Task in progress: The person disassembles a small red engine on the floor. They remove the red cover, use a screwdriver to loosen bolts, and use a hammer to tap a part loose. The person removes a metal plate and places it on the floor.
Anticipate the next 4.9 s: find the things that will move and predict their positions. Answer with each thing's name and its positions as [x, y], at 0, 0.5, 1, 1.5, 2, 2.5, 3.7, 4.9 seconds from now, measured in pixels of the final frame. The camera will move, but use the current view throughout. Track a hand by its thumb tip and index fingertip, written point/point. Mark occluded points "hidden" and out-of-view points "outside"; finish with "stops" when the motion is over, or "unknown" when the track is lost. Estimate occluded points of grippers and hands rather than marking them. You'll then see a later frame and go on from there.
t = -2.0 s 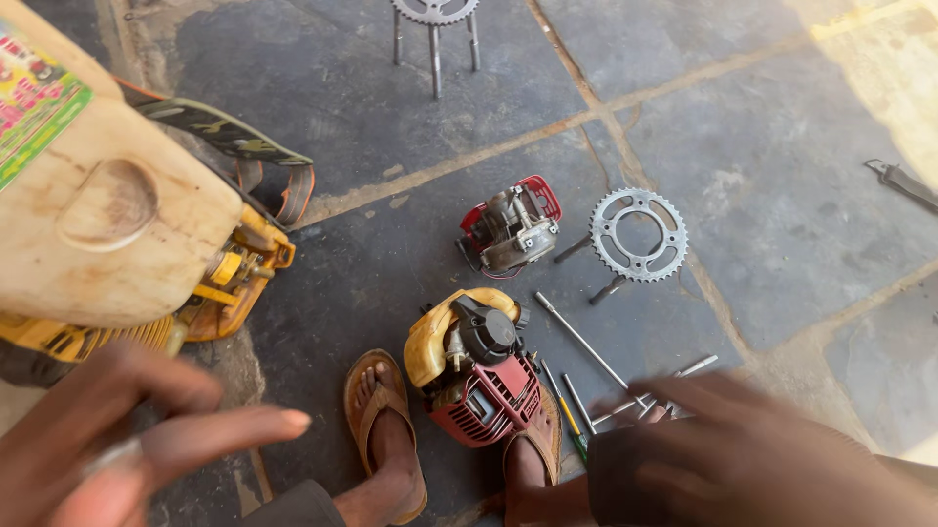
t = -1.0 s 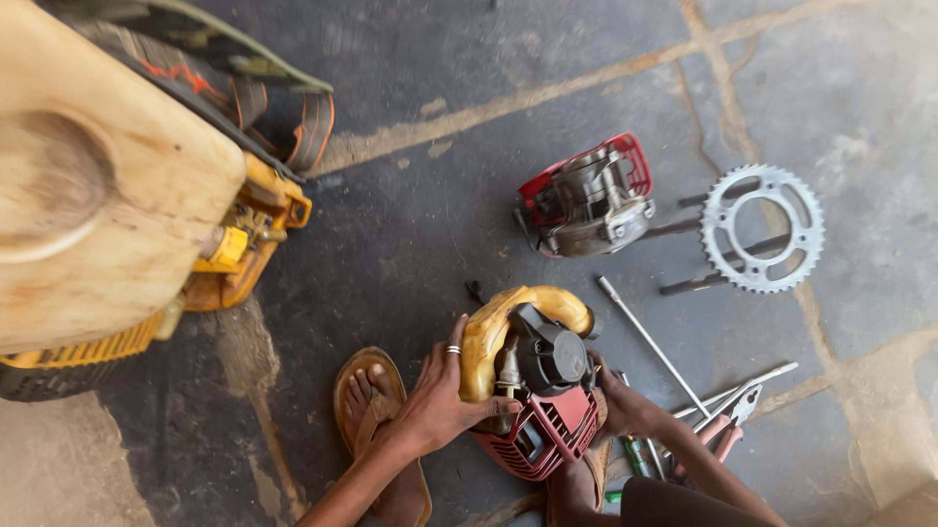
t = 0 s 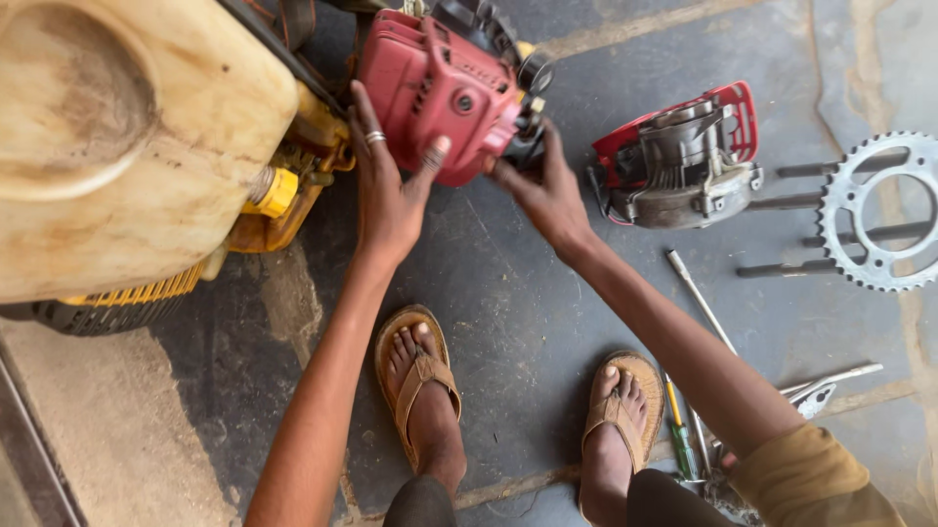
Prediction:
dark red engine with yellow fuel tank: [447, 91] [460, 82] [463, 68] [458, 117] stops
small grey metal engine block: [680, 170] [680, 170] [725, 185] [627, 299] [578, 341] [573, 351] [547, 286] [529, 286]
bright red vented engine cover: [718, 120] [718, 120] [718, 120] [623, 231] [535, 320] [532, 341] [584, 326] [591, 308]
green and yellow screwdriver: [676, 416] [676, 416] [676, 416] [676, 416] [676, 416] [676, 416] [676, 416] [709, 368]
left hand: [447, 143]/[352, 81] [427, 112]/[367, 74] [489, 136]/[375, 76] [551, 262]/[521, 224] [547, 279]/[515, 256] [546, 354]/[521, 277] [574, 364]/[525, 340] [621, 351]/[567, 269]
right hand: [491, 168]/[531, 120] [733, 253]/[762, 231] [704, 219]/[764, 191] [587, 355]/[669, 291] [583, 414]/[620, 348] [560, 391]/[593, 281] [723, 448]/[737, 425] [769, 410]/[740, 356]

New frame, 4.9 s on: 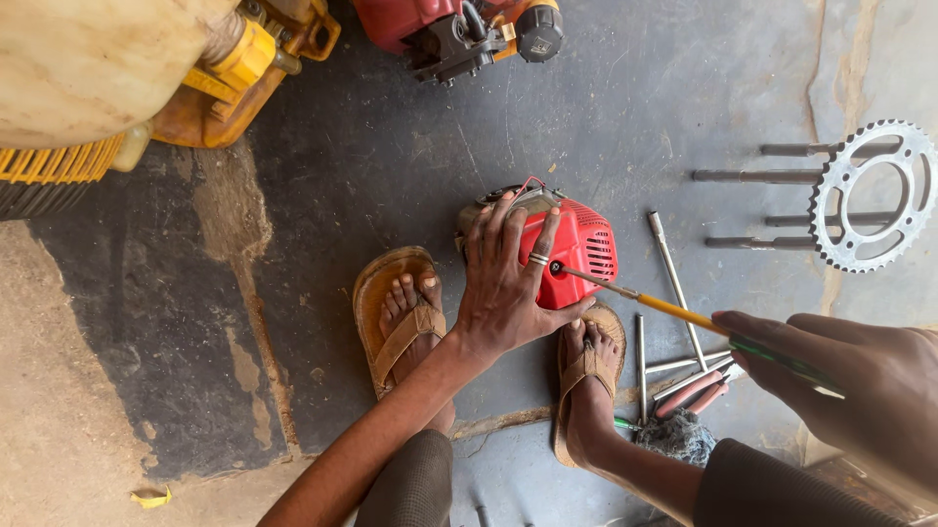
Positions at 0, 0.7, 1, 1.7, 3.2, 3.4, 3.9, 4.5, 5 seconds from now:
small grey metal engine block: [506, 227] [501, 225] [500, 227] [501, 225] [499, 220] [499, 214] [513, 196] [530, 236] [508, 247]
bright red vented engine cover: [569, 255] [566, 254] [568, 252] [564, 253] [567, 249] [568, 246] [553, 220] [552, 251] [555, 296]
green and yellow screwdriver: [695, 319] [672, 306] [659, 299] [629, 286] [642, 286] [646, 287] [649, 305] [653, 333] [727, 392]
left hand: [594, 301]/[555, 209] [593, 303]/[553, 209] [591, 301]/[553, 208] [590, 300]/[547, 210] [588, 295]/[551, 200] [586, 292]/[553, 197] [588, 276]/[566, 178] [560, 301]/[560, 228] [582, 312]/[582, 288]
right hand: [736, 361]/[715, 309] [711, 336]/[712, 315] [681, 333]/[697, 296] [686, 319]/[695, 278] [721, 330]/[673, 271] [720, 308]/[664, 258] [648, 247]/[675, 280] [603, 348]/[608, 316] [646, 416]/[636, 306]

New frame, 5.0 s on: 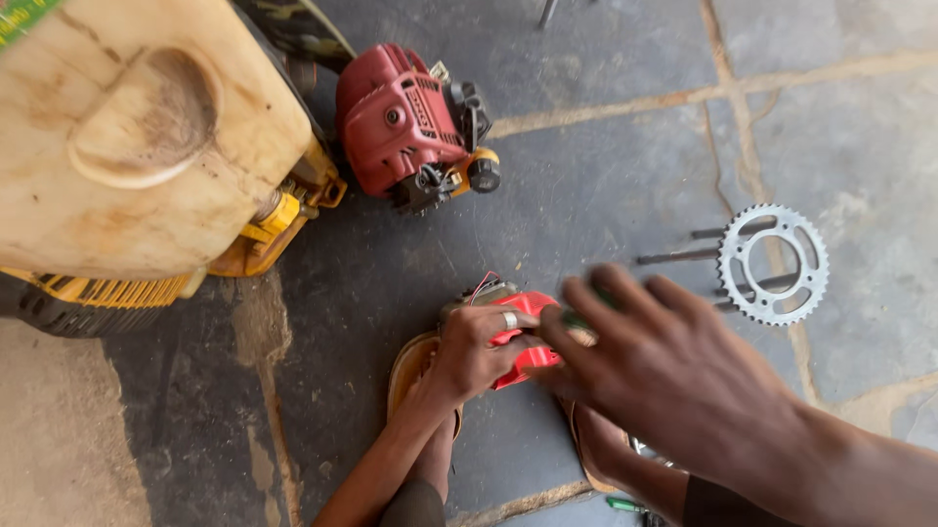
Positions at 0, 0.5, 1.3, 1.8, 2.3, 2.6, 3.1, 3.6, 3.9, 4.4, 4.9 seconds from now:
small grey metal engine block: [481, 305] [473, 309] [467, 308] [469, 306] [473, 304] [467, 308] [465, 310] [465, 319] [465, 319] [464, 319] [477, 328]
bright red vented engine cover: [522, 337] [518, 324] [518, 323] [522, 327] [525, 334] [527, 331] [521, 331] [509, 336] [509, 336] [517, 340] [556, 289]
green and yellow screwdriver: [569, 322] [538, 315] [546, 320] [533, 305] [568, 309] [657, 288] [693, 350] [655, 365] [625, 331] stops
left hand: [542, 344]/[538, 325] [538, 352]/[556, 327] [556, 355]/[543, 330] [534, 346]/[532, 332] [510, 343]/[509, 336] [510, 342]/[514, 335] [510, 349]/[508, 337] [431, 355]/[438, 346] [440, 379]/[432, 387] [464, 377]/[450, 347] [477, 387]/[456, 362]
right hand: [567, 381]/[538, 302] [578, 393]/[544, 346] [583, 375]/[573, 320] [569, 371]/[547, 321] [626, 344]/[614, 313] [708, 315]/[728, 301] [733, 374]/[746, 370] [646, 405]/[660, 364] [547, 380]/[547, 298] [548, 381]/[532, 308] [577, 350]/[593, 274]

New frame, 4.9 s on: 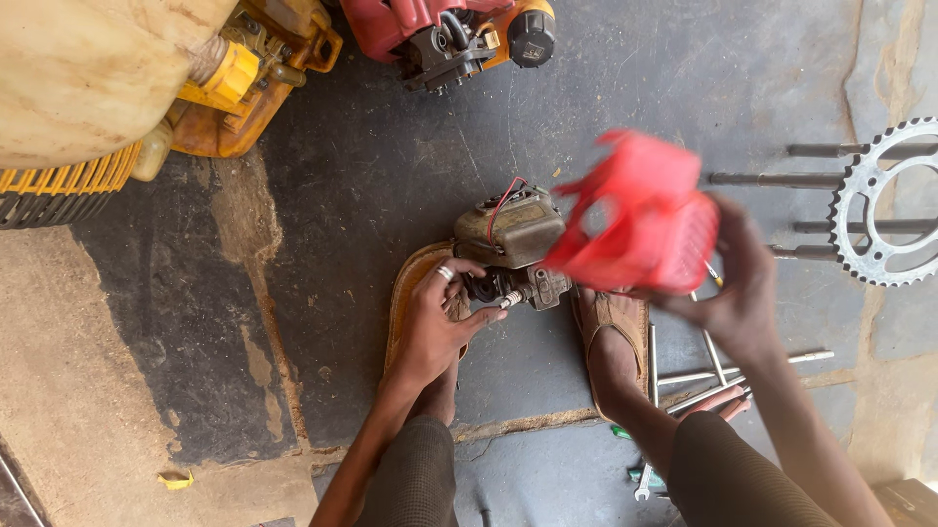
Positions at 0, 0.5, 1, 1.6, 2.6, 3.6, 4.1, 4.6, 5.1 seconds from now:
small grey metal engine block: [516, 249] [505, 265] [505, 265] [505, 265] [505, 265] [505, 265] [505, 265] [505, 265] [530, 246]
bright red vented engine cover: [635, 217] [653, 147] [613, 138] [696, 144] [579, 300] [295, 245] [283, 260] [302, 246] [302, 246]
small dark screw: hidden [424, 270] [436, 275] [456, 263] hidden hidden hidden hidden hidden
left hand: [503, 313]/[482, 280] [427, 277]/[440, 262] [440, 279]/[437, 273] [448, 261]/[453, 245] [457, 264]/[463, 225] [284, 301]/[271, 292] [291, 331]/[271, 328] [319, 324]/[301, 319] [487, 335]/[429, 242]
right hand: [641, 298]/[690, 202] [636, 208]/[703, 142] [614, 188]/[672, 114] [763, 142]/[718, 125] [642, 243]/[579, 252] [650, 278]/[628, 252] [630, 288]/[634, 253] [605, 295]/[613, 248] [561, 307]/[577, 223]

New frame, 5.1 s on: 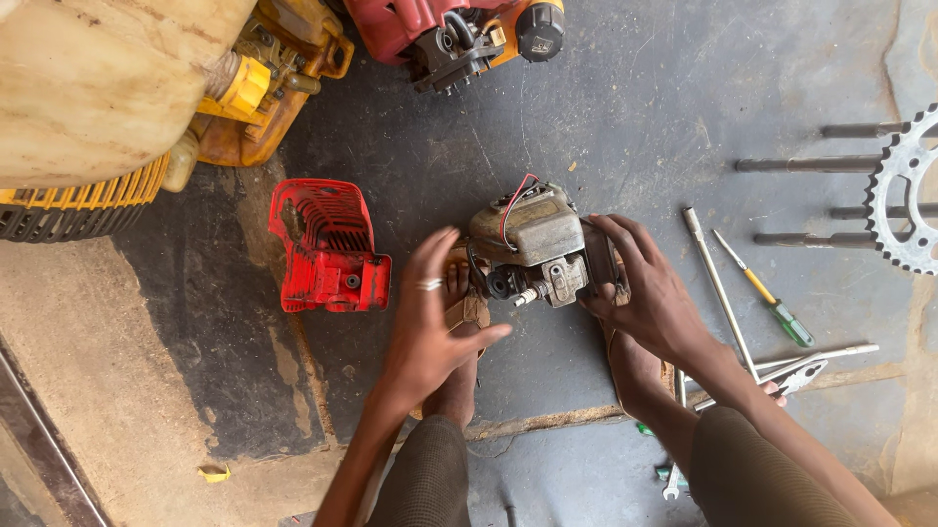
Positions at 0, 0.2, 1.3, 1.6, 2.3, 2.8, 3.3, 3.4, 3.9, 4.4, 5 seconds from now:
small grey metal engine block: [535, 244] [541, 242] [581, 256] [585, 253] [598, 202] [660, 160] [608, 175] [606, 176] [694, 160] [698, 140] [678, 143]
green and yellow screwdriver: [762, 288] [762, 288] [762, 288] [762, 288] [762, 288] [762, 288] [758, 292] [752, 288] [773, 289] [734, 297] [726, 289]
left hand: [507, 332]/[447, 240] [514, 314]/[493, 208] [509, 324]/[482, 246] [513, 326]/[481, 243] [539, 288]/[475, 202] [585, 238]/[544, 135] [521, 216]/[519, 211] [534, 217]/[514, 201] [612, 224]/[577, 135] [613, 256]/[580, 127] [568, 263]/[591, 128]
right hand: [582, 303]/[597, 217] [594, 293]/[592, 217] [598, 306]/[594, 272] [592, 307]/[585, 277] [613, 209]/[602, 160] [647, 203]/[660, 147] [766, 317]/[776, 301] [757, 326]/[774, 304] [774, 326]/[778, 304] [743, 348]/[746, 312] [738, 341]/[739, 306]

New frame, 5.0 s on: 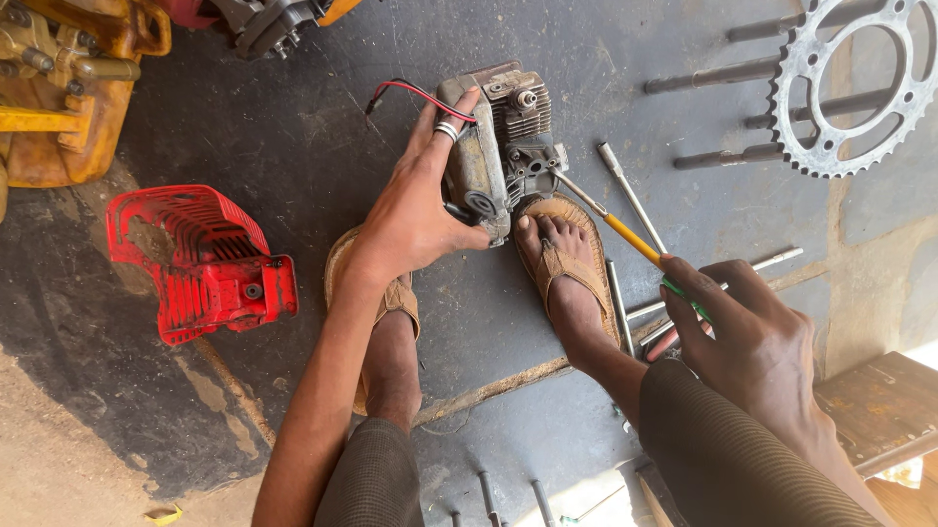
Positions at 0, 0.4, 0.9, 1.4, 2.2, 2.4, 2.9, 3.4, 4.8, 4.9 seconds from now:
small grey metal engine block: [495, 143] [509, 134] [507, 128] [505, 135] [500, 141] [490, 139] [505, 128] stops
green and yellow screwdriver: [645, 250] [639, 253] [627, 255] [622, 260] [626, 236] [631, 243] [650, 225] [646, 216] [649, 225] [643, 232]
left hand: [483, 242]/[473, 84] [505, 236]/[467, 100] [533, 217]/[473, 114] [523, 214]/[466, 106] [513, 208]/[452, 111] [517, 206]/[450, 125] [528, 205]/[464, 106] [526, 193]/[466, 110] [564, 213]/[612, 171] [579, 212]/[619, 181]
right hand: [668, 297]/[664, 260] [669, 307]/[660, 240] [652, 291]/[642, 263] [628, 277]/[628, 251] [657, 278]/[632, 229] [616, 294]/[622, 224] [593, 322]/[649, 266] [676, 278]/[665, 234] [618, 307]/[630, 243] [597, 325]/[601, 254]

